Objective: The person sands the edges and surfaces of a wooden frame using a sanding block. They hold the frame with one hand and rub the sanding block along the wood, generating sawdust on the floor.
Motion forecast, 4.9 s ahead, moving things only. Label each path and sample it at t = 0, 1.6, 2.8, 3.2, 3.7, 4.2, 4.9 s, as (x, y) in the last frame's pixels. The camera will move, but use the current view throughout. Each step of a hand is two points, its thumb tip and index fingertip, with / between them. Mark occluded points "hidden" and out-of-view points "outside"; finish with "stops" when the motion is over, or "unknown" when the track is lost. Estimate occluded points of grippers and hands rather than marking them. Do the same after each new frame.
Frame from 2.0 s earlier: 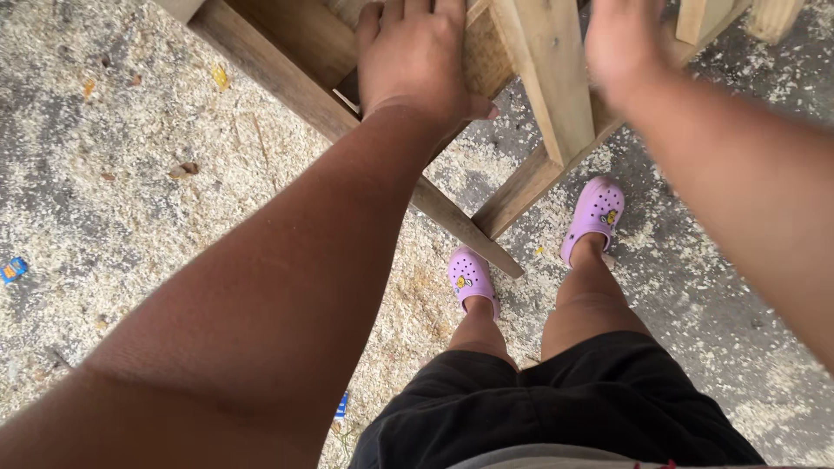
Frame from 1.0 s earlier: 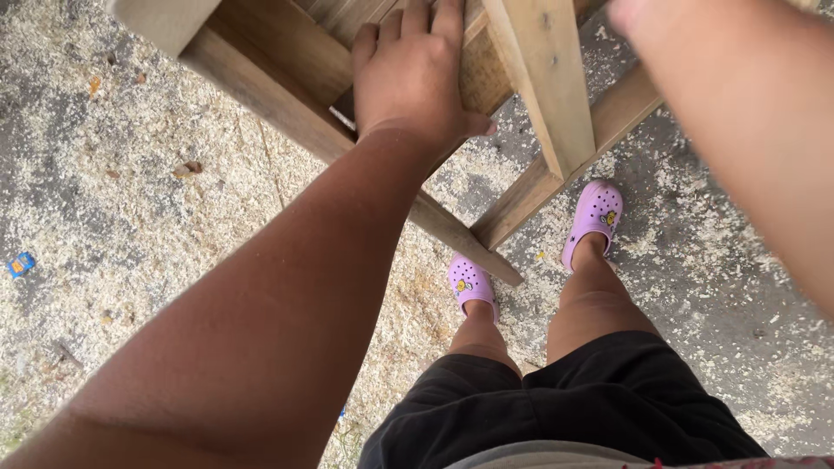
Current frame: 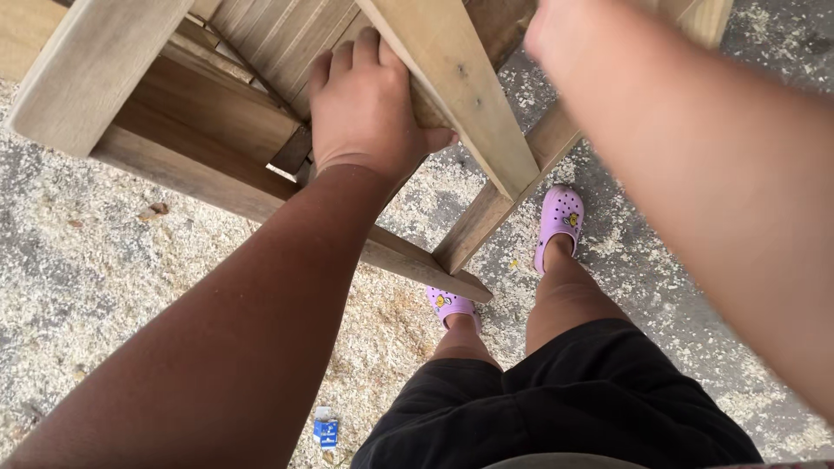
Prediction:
folded sandpaper sheet, dark grey with tan backing: hidden hidden (533, 65) (517, 101) (519, 107) (514, 70) (513, 70)
left hand: (441, 136)/(394, 36) (444, 135)/(407, 60) (440, 139)/(405, 65) (441, 138)/(406, 67) (443, 139)/(408, 71) stops
right hand: outside (531, 11)/(540, 17) (515, 67)/(509, 76) (516, 89)/(515, 92) (527, 97)/(523, 104) (524, 55)/(526, 73) (523, 50)/(526, 55)

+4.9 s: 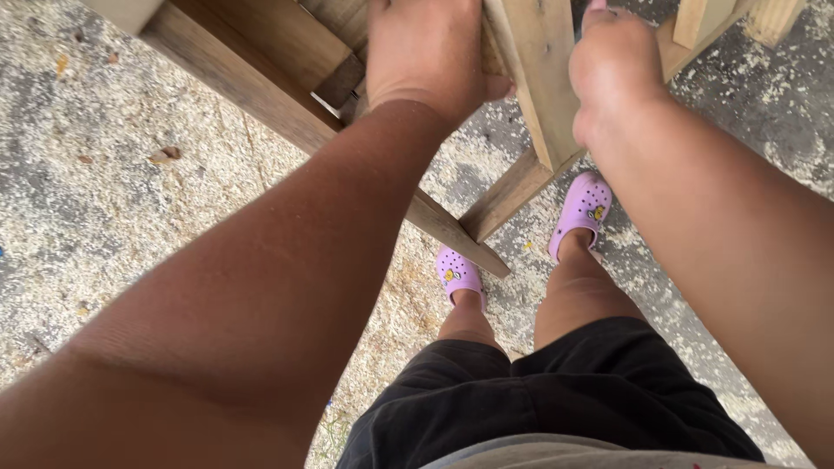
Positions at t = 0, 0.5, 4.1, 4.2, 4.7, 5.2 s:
folded sandpaper sheet, dark grey with tan backing: (577, 20) (579, 60) outside outside outside outside
left hand: (500, 86)/(473, 2) (500, 82)/(476, 25) outside outside outside outside
right hand: outside/(591, 5) outside/(601, 9) outside outside outside outside

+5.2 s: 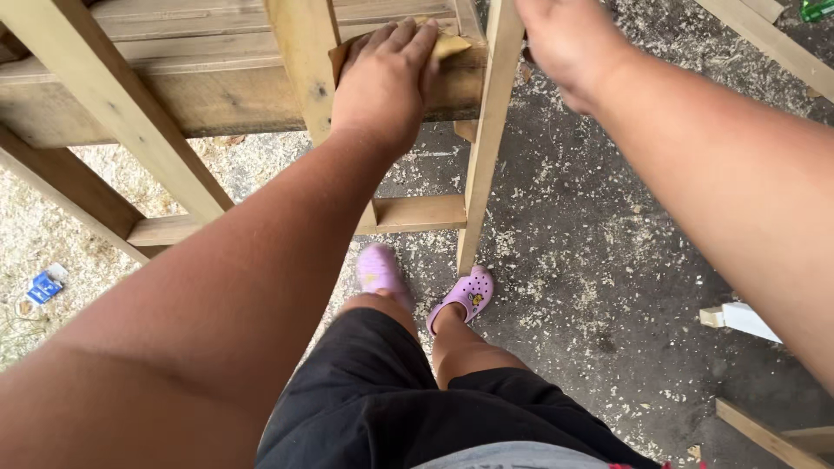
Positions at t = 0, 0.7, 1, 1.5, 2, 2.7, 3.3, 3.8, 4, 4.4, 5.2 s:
folded sandpaper sheet, dark grey with tan backing: (404, 50) (419, 31) (419, 27) (419, 38) (418, 60) (418, 96) (371, 134) hidden hidden hidden (421, 151)
left hand: (431, 66)/(427, 29) (475, 49)/(473, 17) (477, 26)/(475, 16) (478, 35)/(482, 14) (473, 46)/(464, 28) (465, 46)/(452, 44) (432, 67)/(422, 63) unknown

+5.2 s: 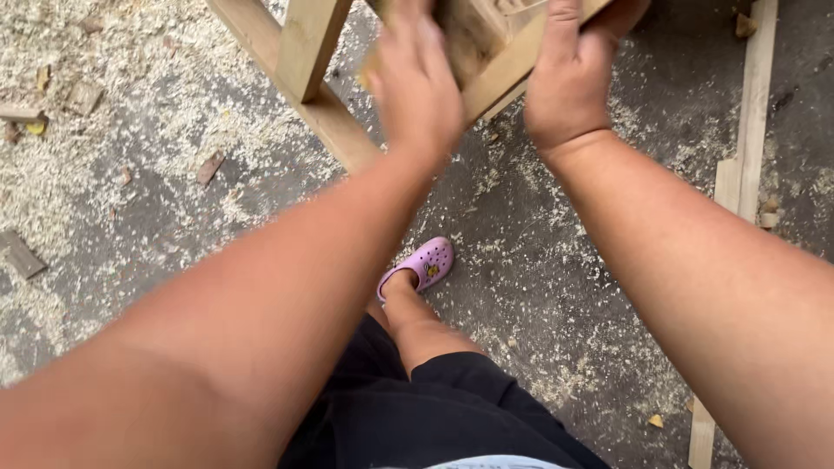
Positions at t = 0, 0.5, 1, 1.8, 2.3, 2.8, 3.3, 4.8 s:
folded sandpaper sheet, dark grey with tan backing: (373, 63) (431, 45) (382, 4) (376, 7) (488, 52) (501, 42) (439, 107) (488, 47)
left hand: (438, 37)/(426, 3) (429, 47)/(403, 15) (407, 43)/(393, 23) (398, 37)/(388, 15) (480, 75)/(476, 65) (485, 75)/(483, 64) (466, 97)/(462, 91) (468, 85)/(468, 70)
right hand: outside outside (588, 5)/outside (577, 11)/(544, 29) outside/(517, 26) outside/(549, 7) outside/(534, 16) outside/(546, 6)

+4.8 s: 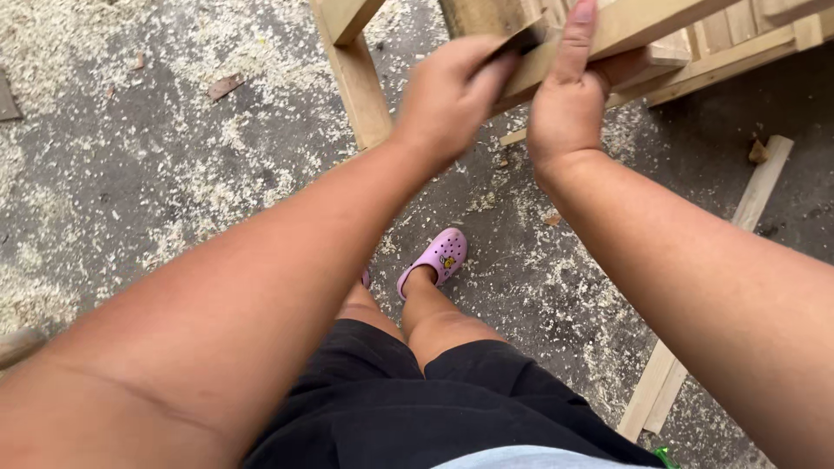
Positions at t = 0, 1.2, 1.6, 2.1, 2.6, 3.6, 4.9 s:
folded sandpaper sheet, dark grey with tan backing: (515, 46) (516, 46) (479, 65) (383, 76) (399, 49) outside outside
left hand: (485, 73)/(490, 62) (496, 72)/(499, 58) (481, 75)/(487, 61) (392, 75)/(405, 95) outside/(488, 1) outside outside
right hand: (588, 22)/(582, 38) (589, 19)/(608, 32) (593, 17)/(597, 26) (592, 20)/(579, 48) (580, 18)/(559, 30) (582, 17)/(571, 49) outside

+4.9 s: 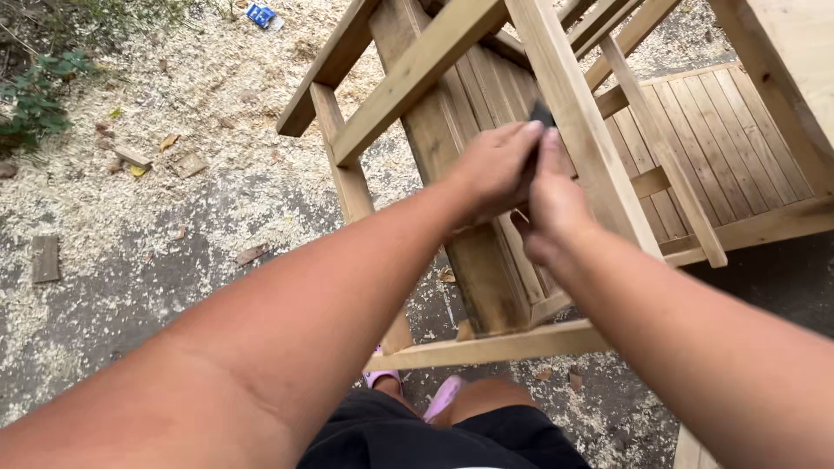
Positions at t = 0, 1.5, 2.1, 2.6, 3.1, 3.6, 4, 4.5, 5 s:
folded sandpaper sheet, dark grey with tan backing: (538, 120) (433, 175) (380, 207) (460, 178) (391, 217) (418, 204) (485, 177) (402, 213) (360, 241)
left hand: (522, 138)/(523, 147) (444, 183)/(453, 179) (391, 215)/(401, 223) (470, 169)/(474, 164) (402, 215)/(413, 214) (429, 202)/(420, 189) (515, 196)/(503, 174) (419, 205)/(405, 189) (375, 231)/(381, 234)
right hand: (550, 135)/(520, 151) (541, 137)/(494, 165) (542, 138)/(506, 162) (557, 129)/(504, 155) (565, 125)/(510, 156) (549, 133)/(506, 170) (556, 124)/(475, 155) (533, 145)/(510, 169) (527, 148)/(514, 169)

